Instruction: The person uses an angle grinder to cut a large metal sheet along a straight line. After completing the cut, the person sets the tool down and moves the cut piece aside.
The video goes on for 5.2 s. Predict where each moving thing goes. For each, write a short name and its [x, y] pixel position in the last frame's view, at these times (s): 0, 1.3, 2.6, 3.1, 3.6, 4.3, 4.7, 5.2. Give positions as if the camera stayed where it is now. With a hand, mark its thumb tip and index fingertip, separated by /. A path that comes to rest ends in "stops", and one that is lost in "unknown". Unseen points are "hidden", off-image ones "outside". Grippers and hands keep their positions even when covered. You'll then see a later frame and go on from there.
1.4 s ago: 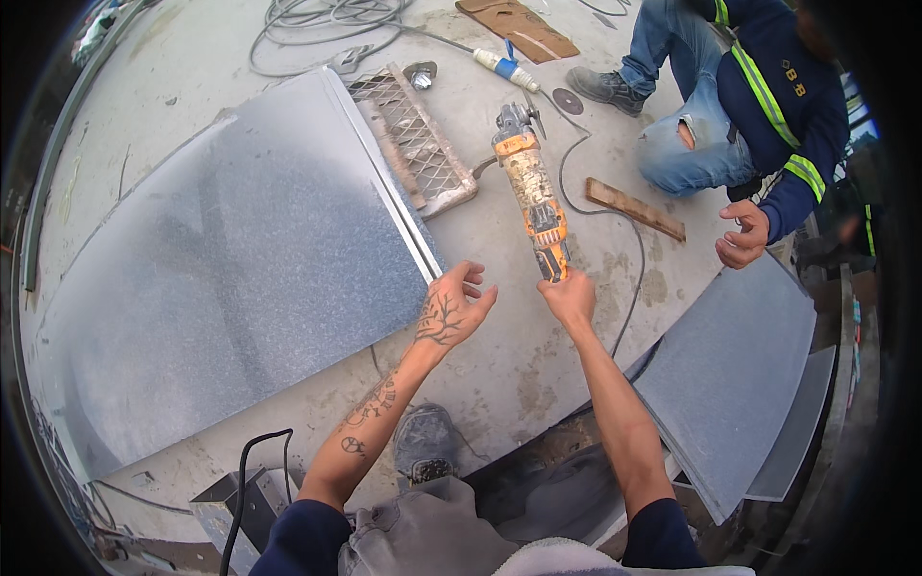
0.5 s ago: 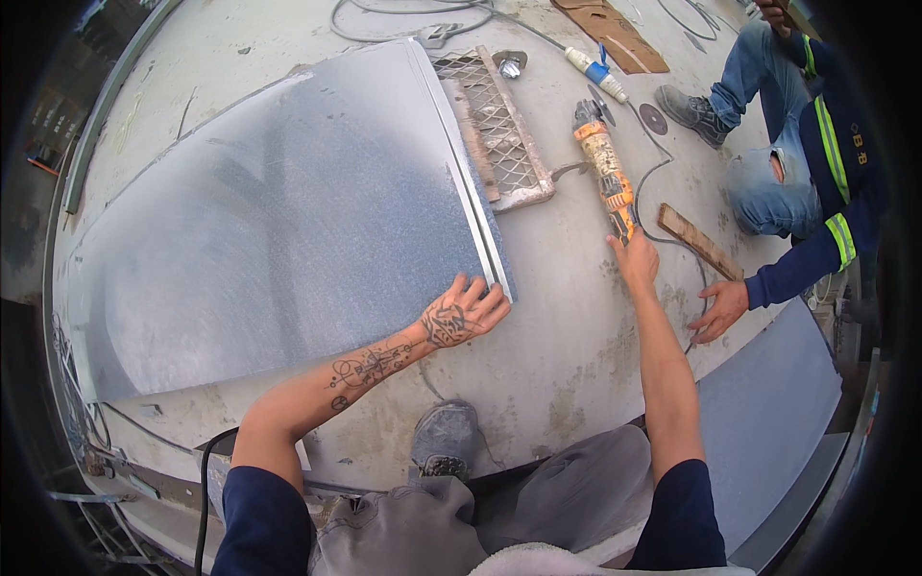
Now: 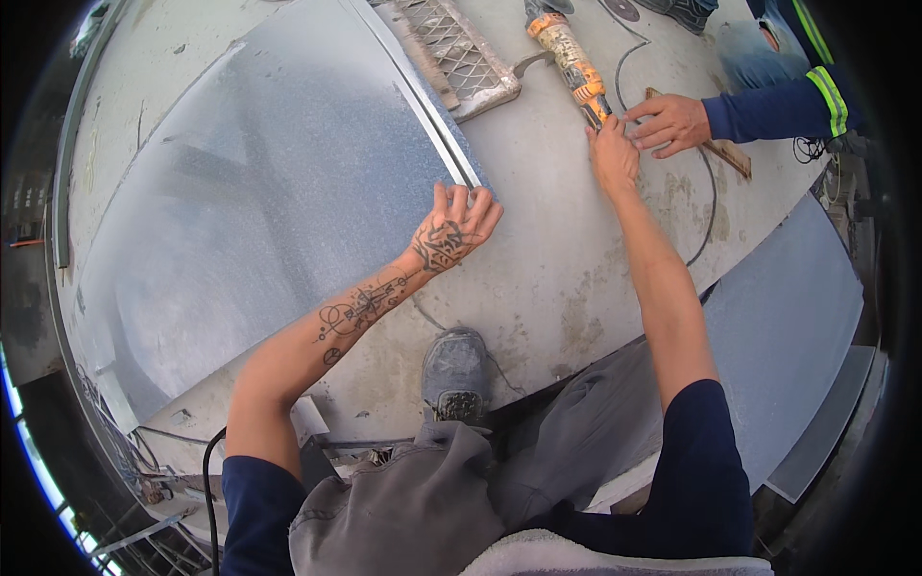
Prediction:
orange angle grinder: [571, 60] hidden outside stops
narrow metal strip: [428, 89] [424, 89] [442, 63] [438, 62] [436, 62] [431, 52] stops
white masking tape strip: [418, 98] [413, 99] hidden hidden hidden [297, 195] stops
right hand: [589, 126]/[612, 121] [481, 178]/[487, 193] [508, 217]/[513, 183] [508, 219]/[513, 186] [501, 218]/[508, 186] [599, 471]/[590, 474] [645, 529]/[636, 529] outside/[656, 569]

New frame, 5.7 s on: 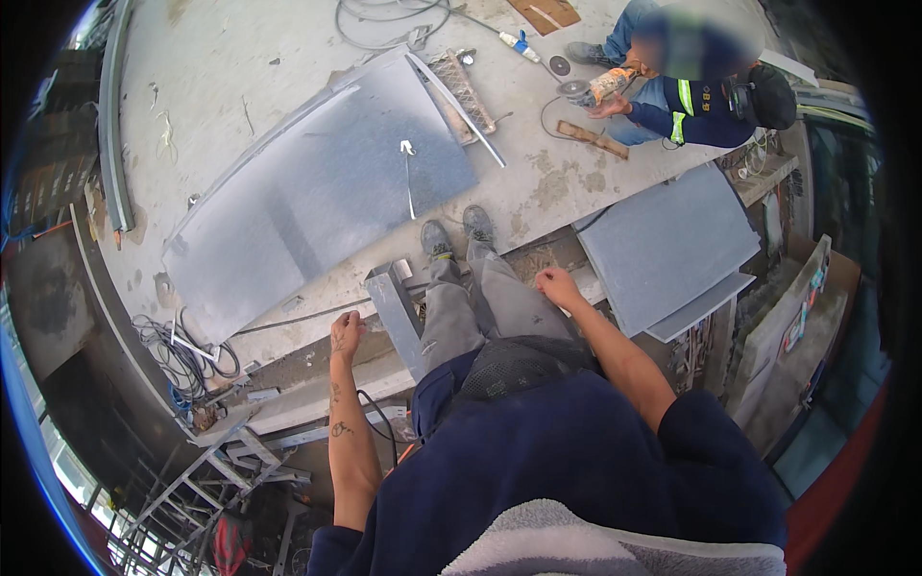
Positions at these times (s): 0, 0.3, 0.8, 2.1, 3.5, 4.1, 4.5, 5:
narrow metal strip: [458, 108] [458, 108] [458, 108] [458, 108] [458, 108] [454, 97] [470, 124] [518, 263]
left hand: [356, 310]/[358, 315] [376, 337]/[379, 341] [382, 296]/[382, 298] [329, 305]/[330, 306] [446, 317]/[428, 316] [368, 208]/[348, 209] [342, 182]/[322, 198] [335, 178]/[331, 197]
right hand: [536, 278]/[535, 281] [534, 250]/[534, 253] [543, 253]/[543, 258] [522, 296]/[524, 299] [494, 199]/[496, 201] [488, 151]/[499, 155] [490, 174]/[500, 182] [472, 304]/[469, 316]

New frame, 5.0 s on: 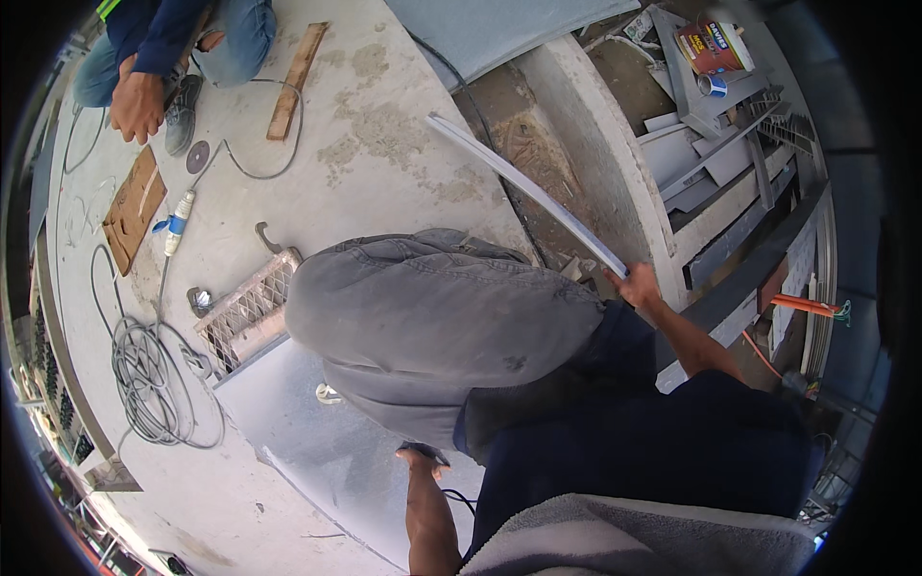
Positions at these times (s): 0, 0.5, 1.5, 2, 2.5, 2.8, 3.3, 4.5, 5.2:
narrow metal strip: [530, 189] [514, 138] [542, 182] [557, 205] stops
left hand: [397, 454]/[424, 451] [404, 443]/[424, 470] [392, 444]/[419, 460] [391, 447]/[414, 454] [390, 442]/[414, 449] [385, 437]/[407, 445] [386, 441]/[407, 449] [387, 440]/[408, 455] [374, 434]/[393, 427]
right hand: [601, 274]/[617, 275] [587, 213]/[601, 211] outside unknown

